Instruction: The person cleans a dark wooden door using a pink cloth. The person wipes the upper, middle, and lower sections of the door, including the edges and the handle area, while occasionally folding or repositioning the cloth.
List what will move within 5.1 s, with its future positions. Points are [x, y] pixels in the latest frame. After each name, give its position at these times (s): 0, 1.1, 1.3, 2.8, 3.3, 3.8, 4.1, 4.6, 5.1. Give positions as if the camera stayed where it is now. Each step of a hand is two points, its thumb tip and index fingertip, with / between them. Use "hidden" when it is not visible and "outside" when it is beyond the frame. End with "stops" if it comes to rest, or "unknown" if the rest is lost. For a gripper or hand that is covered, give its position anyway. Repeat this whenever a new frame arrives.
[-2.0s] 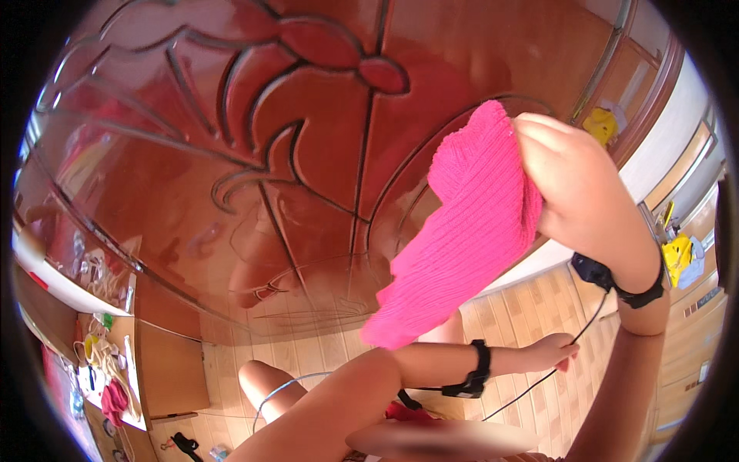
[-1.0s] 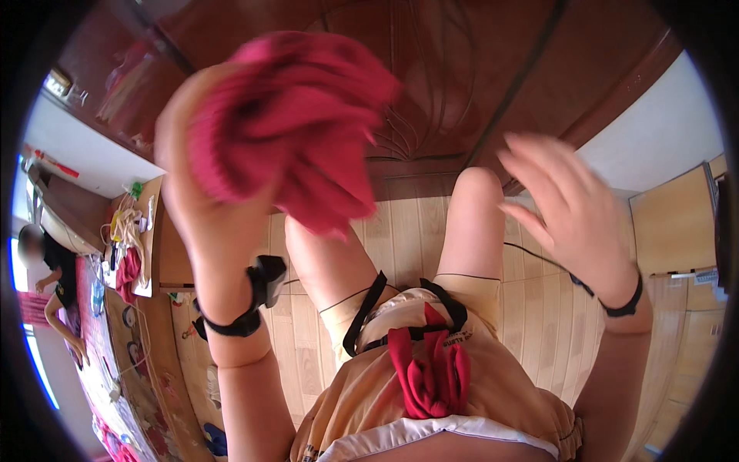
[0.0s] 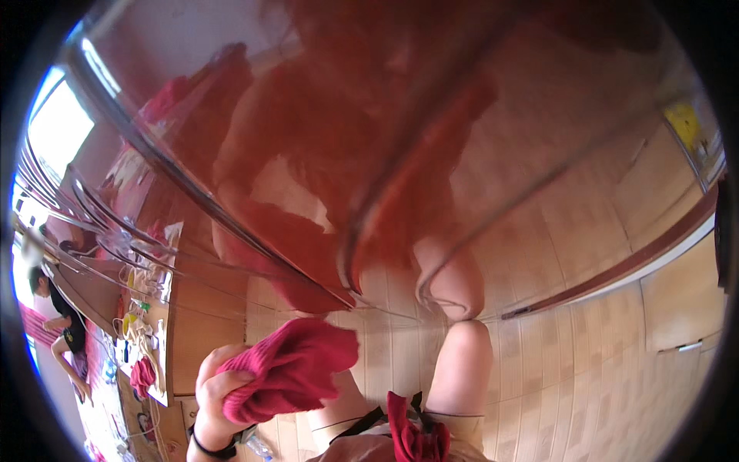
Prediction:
pink ribbed cloth: [291, 370] outside [589, 375] [488, 276] [512, 137] [523, 137] [520, 116] [427, 230] [448, 204]
left hand: [278, 399]/[240, 378] outside unknown
right hand: [499, 393]/[501, 394] outside/[477, 443] [596, 315]/[643, 244] [591, 229]/[579, 193] [620, 89]/[623, 83] [603, 113]/[616, 55] [573, 113]/[632, 54] [446, 250]/[448, 204] [475, 201]/[471, 169]

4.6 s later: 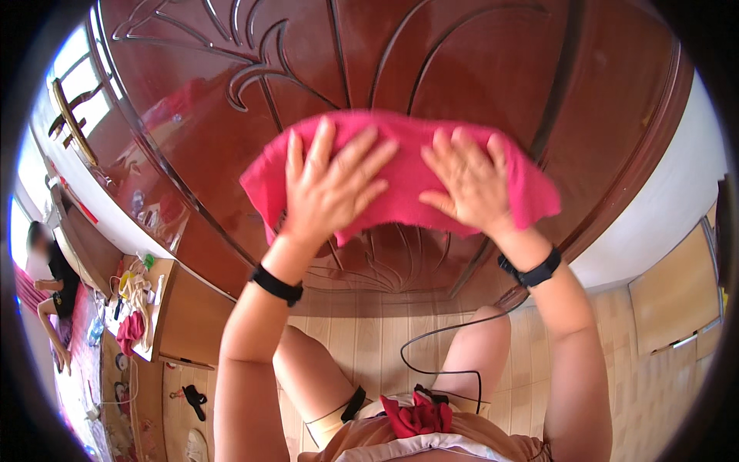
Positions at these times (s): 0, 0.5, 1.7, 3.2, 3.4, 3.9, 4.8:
pink ribbed cloth: [404, 171] [421, 153] [587, 126] [419, 243] [410, 266] [319, 127] [182, 158]
left hand: [382, 182]/[388, 145] [393, 161]/[393, 118] [601, 144]/[623, 119] [383, 256]/[401, 243] [375, 277]/[396, 268] [285, 144]/[263, 103] [170, 173]/[144, 162]
right hand: [422, 196]/[419, 148] [446, 159]/[438, 125] [637, 141]/[642, 115] [431, 255]/[423, 235] [435, 276]/[415, 266] [352, 123]/[322, 88] unknown

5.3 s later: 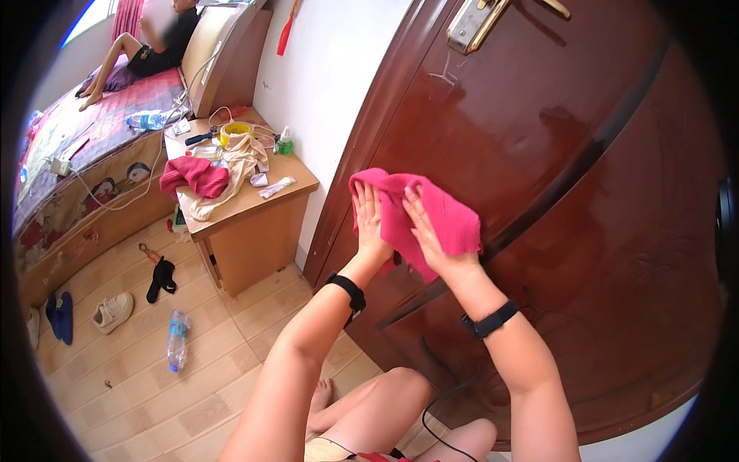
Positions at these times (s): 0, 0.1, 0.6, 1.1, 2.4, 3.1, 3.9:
pink ribbed cloth: [410, 217] [433, 188] [605, 140] [520, 110] [496, 247] [582, 232] [411, 232]
left hand: [397, 210]/[380, 178] [416, 184]/[401, 149] [594, 147]/[602, 104] [505, 113]/[504, 62] [470, 234]/[479, 198] [571, 202]/[592, 163] [400, 228]/[379, 202]
right hand: [417, 226]/[407, 193] [438, 199]/[433, 160] [644, 147]/[646, 104] [528, 116]/[529, 75] [504, 263]/[516, 229] [601, 239]/[627, 211] [417, 242]/[406, 211]

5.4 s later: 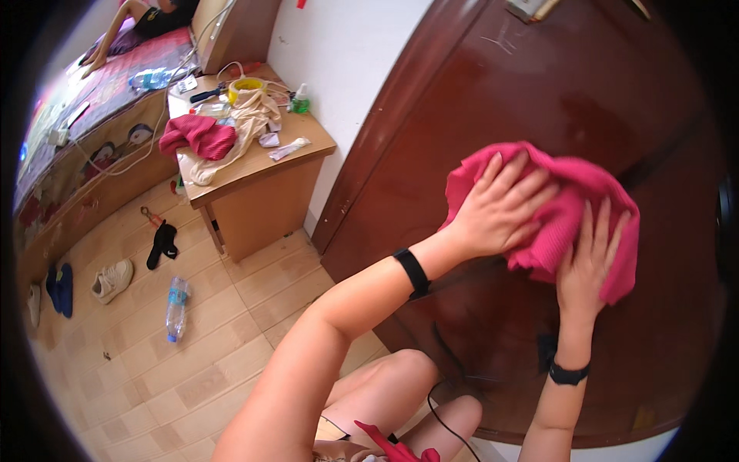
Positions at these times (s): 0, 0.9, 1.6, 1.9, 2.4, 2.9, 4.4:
pink ribbed cloth: [548, 217] [539, 330] [597, 363] [497, 364] [590, 356] [533, 373] [555, 366]
left hand: [536, 224]/[551, 188] [531, 308]/[556, 320] [608, 362]/[636, 357] [494, 362]/[519, 368] [579, 352]/[609, 336] [530, 368]/[551, 360] [556, 355]/[575, 343]
right hand: [574, 235]/[588, 201] [535, 357]/[554, 345] [577, 368]/[602, 362] [483, 377]/[489, 371] [572, 368]/[596, 364] [521, 382]/[538, 376] [540, 373]/[556, 371]

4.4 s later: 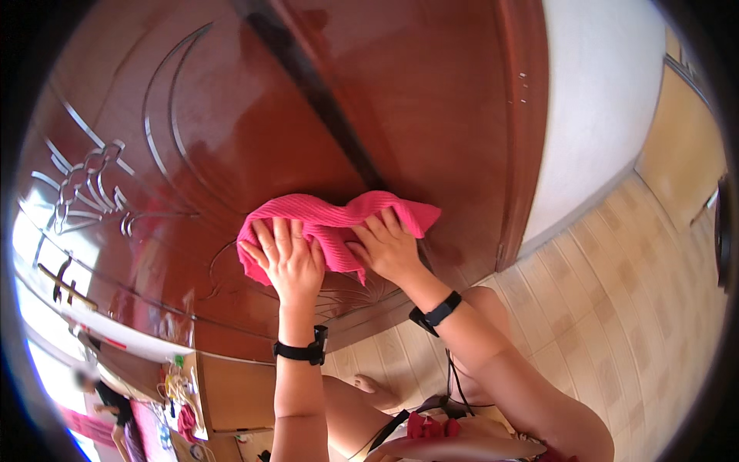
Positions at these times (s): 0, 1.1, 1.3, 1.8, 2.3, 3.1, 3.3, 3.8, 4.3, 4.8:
pink ribbed cloth: [335, 231] [507, 162] [505, 201] [491, 242] [445, 282] [392, 188] [383, 197] [400, 255] [390, 247] [248, 33]
left hand: [311, 238]/[294, 216] [510, 168]/[535, 145] [509, 203]/[537, 187] [484, 243]/[512, 237] [439, 284]/[464, 281] [381, 199]/[365, 168] [374, 212]/[356, 180] [372, 279]/[377, 257] [369, 275]/[368, 249] [204, 28]/outside
right hand: [349, 245]/[351, 222] [486, 175]/[531, 166] [483, 212]/[522, 207] [484, 247]/[509, 244] [446, 271]/[462, 262] [400, 161]/[417, 117] [405, 187]/[411, 153] [426, 251]/[429, 235] [414, 245]/[420, 218] outside

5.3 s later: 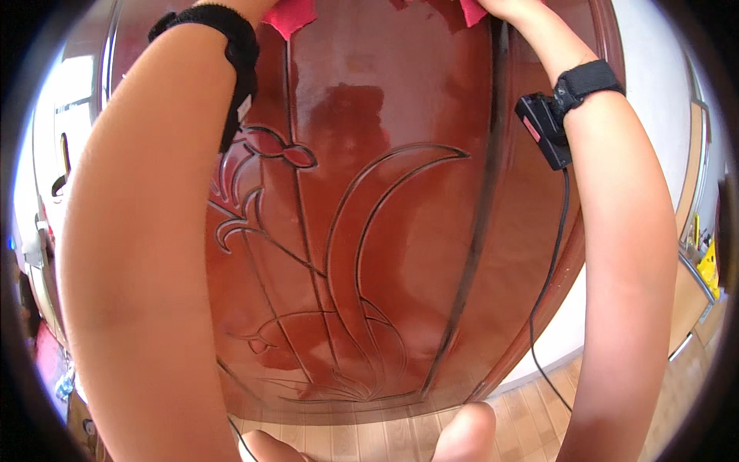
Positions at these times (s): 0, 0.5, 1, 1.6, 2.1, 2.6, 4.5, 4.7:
pink ribbed cloth: [375, 5] outside [183, 9] [126, 49] outside outside [221, 100] [297, 281]
left hand: outside outside [130, 20]/outside [105, 74]/[89, 54] unknown

